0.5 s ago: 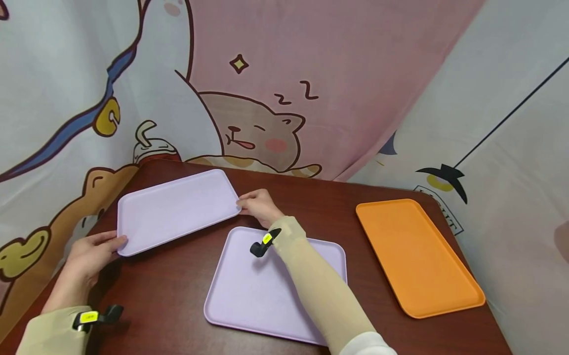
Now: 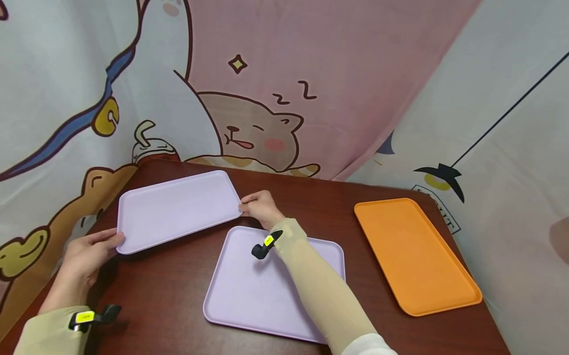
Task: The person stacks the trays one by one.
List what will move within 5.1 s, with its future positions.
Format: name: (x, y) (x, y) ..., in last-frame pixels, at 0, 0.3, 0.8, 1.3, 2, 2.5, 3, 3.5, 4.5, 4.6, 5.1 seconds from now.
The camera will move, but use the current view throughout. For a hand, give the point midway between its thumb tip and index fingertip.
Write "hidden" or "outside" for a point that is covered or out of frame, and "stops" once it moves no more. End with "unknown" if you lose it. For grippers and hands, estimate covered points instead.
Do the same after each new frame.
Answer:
lavender plastic tray: (179, 211) (181, 211) (184, 208) (195, 207) (217, 209) (234, 212) (251, 215) (265, 222) (280, 246) (280, 247) (282, 259)
left hand: (126, 232) (128, 232) (132, 229) (140, 225) (160, 221) (176, 219) (190, 220) (205, 227) (218, 244) (219, 245) (223, 256)
right hand: (244, 205) (246, 206) (248, 207) (260, 210) (282, 222) (302, 230) (323, 237) (337, 247) (353, 278) (354, 280) (354, 296)

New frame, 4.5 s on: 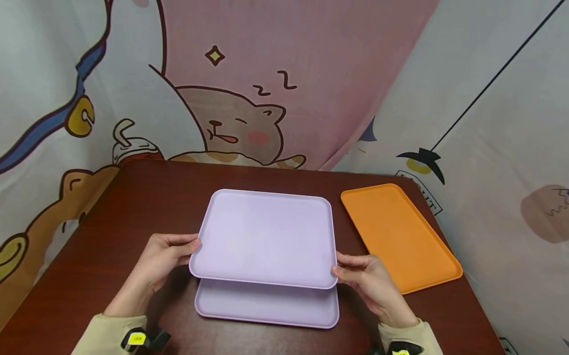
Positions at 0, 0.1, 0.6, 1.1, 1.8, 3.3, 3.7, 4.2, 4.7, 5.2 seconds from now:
lavender plastic tray: (268, 238) (267, 239) (270, 251) (270, 258) (271, 262) (271, 267) (269, 269) stops
left hand: (206, 240) (206, 241) (211, 252) (212, 259) (213, 265) (213, 272) (211, 273) (211, 276) (208, 270) (222, 243)
right hand: (340, 264) (340, 266) (341, 281) (341, 291) (343, 295) (342, 298) (342, 300) (343, 302) (347, 303) (361, 285)

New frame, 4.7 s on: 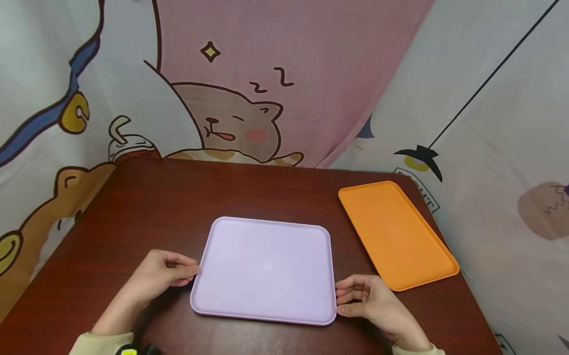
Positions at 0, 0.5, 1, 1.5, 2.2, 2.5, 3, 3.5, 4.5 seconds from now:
left hand: (204, 268) (219, 241) (254, 215) (280, 204) (313, 208) (321, 208) stops
right hand: (344, 301) (358, 282) (372, 270) (400, 268) (428, 285) (423, 286) (428, 286) (436, 283) (444, 275)

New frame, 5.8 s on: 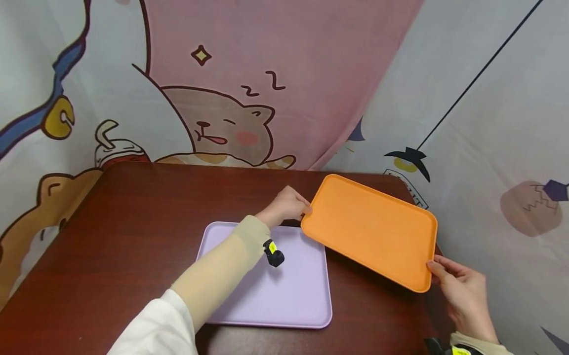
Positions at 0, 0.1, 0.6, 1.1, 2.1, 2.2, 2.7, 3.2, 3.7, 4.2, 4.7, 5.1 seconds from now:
orange plastic tray: (371, 231) (369, 230) (359, 229) (349, 230) (327, 230) (323, 230) (311, 229) (300, 236) (284, 247) (273, 255) (267, 262) (264, 264)
left hand: (318, 211) (316, 212) (306, 213) (294, 216) (269, 221) (265, 222) (251, 227) (240, 232) (223, 245) (211, 257) (205, 267) (204, 268)
right hand: (433, 257) (432, 256) (423, 255) (417, 254) (397, 247) (394, 248) (385, 247) (374, 253) (359, 261) (346, 268) (338, 273) (335, 275)

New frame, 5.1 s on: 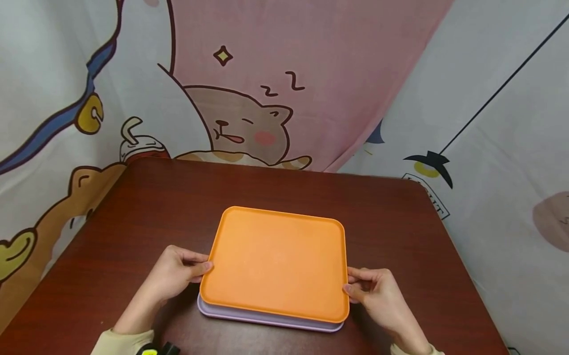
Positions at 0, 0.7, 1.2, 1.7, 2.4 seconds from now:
left hand: (218, 264) (214, 271) stops

